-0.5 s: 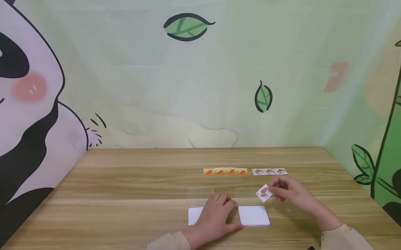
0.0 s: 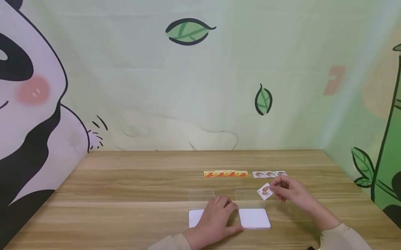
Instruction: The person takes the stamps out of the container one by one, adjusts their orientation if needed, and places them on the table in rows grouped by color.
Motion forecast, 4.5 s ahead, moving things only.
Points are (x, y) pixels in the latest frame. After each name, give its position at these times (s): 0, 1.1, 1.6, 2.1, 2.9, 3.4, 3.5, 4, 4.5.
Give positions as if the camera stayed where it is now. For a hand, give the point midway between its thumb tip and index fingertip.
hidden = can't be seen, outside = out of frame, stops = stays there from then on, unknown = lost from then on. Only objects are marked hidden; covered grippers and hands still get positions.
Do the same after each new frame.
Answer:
white illustrated stamp: (266, 192) (270, 179) (274, 176) (278, 174) (289, 173) (291, 173) stops
right hand: (263, 182) (267, 173) (269, 171) (273, 170) (283, 169) (286, 170) stops

